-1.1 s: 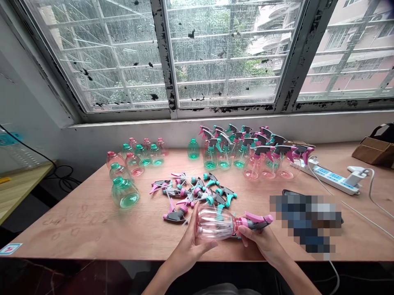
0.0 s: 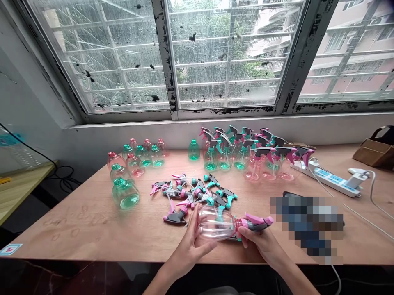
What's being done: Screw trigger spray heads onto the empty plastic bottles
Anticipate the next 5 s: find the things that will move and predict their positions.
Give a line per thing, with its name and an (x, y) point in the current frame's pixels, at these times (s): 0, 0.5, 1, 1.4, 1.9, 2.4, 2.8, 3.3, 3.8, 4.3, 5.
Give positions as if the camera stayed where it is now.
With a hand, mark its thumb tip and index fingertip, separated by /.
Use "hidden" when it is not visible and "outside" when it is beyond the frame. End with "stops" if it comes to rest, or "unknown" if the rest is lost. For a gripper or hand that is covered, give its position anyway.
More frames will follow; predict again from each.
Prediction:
left hand: (212, 241)/(199, 204) (213, 240)/(199, 204) (213, 240)/(199, 204) (214, 242)/(197, 203) (214, 244)/(197, 203) (215, 245)/(197, 204) (213, 242)/(199, 206) (216, 248)/(199, 203) (215, 247)/(197, 202) (215, 246)/(200, 203) (213, 244)/(199, 204)

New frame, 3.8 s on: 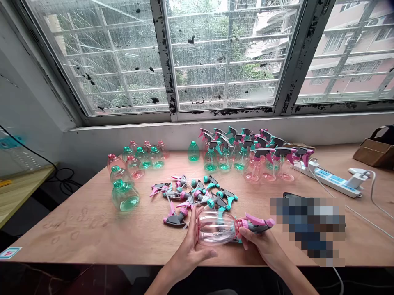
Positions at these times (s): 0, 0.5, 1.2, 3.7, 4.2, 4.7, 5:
right hand: (239, 228)/(241, 239) (239, 228)/(240, 239) (240, 228)/(239, 237) (242, 226)/(241, 232) (243, 227)/(242, 229) stops

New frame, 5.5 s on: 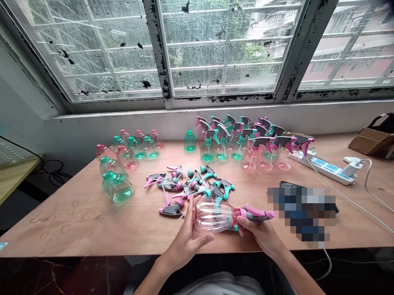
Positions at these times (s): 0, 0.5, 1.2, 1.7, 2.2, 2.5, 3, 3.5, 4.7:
pink translucent bottle: (214, 216) (213, 217) (214, 217) (215, 215) (214, 217) (213, 218) (216, 217) (219, 217) (219, 222)
left hand: (212, 235)/(194, 195) (213, 236)/(194, 195) (210, 233)/(196, 196) (209, 232)/(195, 198) (209, 233)/(195, 198) (210, 235)/(196, 196) (209, 236)/(199, 198) (209, 238)/(199, 199) (214, 253)/(199, 200)

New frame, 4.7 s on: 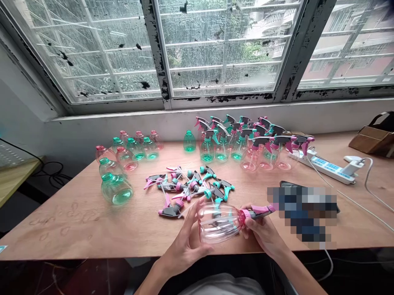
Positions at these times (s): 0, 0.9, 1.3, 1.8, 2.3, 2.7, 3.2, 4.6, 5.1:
pink translucent bottle: (219, 224) (219, 228) (237, 168) (231, 161) stops
pink and grey spray head: (259, 212) (258, 215) (257, 148) (236, 142) (233, 143) stops
green translucent bottle: (190, 143) (190, 143) (190, 143) (190, 143) (190, 143) (190, 143) (182, 138) (200, 211) (231, 238)
teal and grey spray head: (226, 186) (226, 186) (226, 186) (226, 186) (226, 186) (226, 186) (226, 186) (303, 190) (312, 205)
left hand: (215, 254)/(199, 202) (219, 261)/(203, 213) (213, 244)/(205, 206) (203, 236)/(201, 209) (187, 156)/(184, 149) (190, 141)/(186, 138) (184, 141)/(178, 134) (202, 224)/(194, 197) (242, 281)/(220, 220)
right hand: (244, 220)/(240, 214) (245, 218)/(238, 211) (248, 155)/(256, 164) (231, 145)/(238, 151) (230, 148)/(236, 150) (229, 148)/(233, 147) (231, 165)/(234, 153) (289, 191)/(302, 168) (295, 208)/(300, 186)

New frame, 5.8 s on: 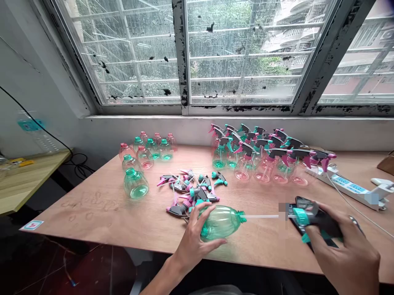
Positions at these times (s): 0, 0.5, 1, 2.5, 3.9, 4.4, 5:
green translucent bottle: (222, 223) (214, 216) (213, 215) (222, 220) stops
teal and grey spray head: (315, 221) (292, 219) (253, 227) (256, 235) stops
left hand: (225, 242)/(218, 208) (216, 233)/(206, 200) (216, 234)/(207, 198) (222, 238)/(203, 196) (222, 237)/(205, 196) (222, 238)/(205, 197) (221, 235)/(207, 198)
right hand: (310, 221)/(311, 203) (286, 217)/(286, 205) (249, 228)/(247, 216) (245, 229)/(245, 226) stops

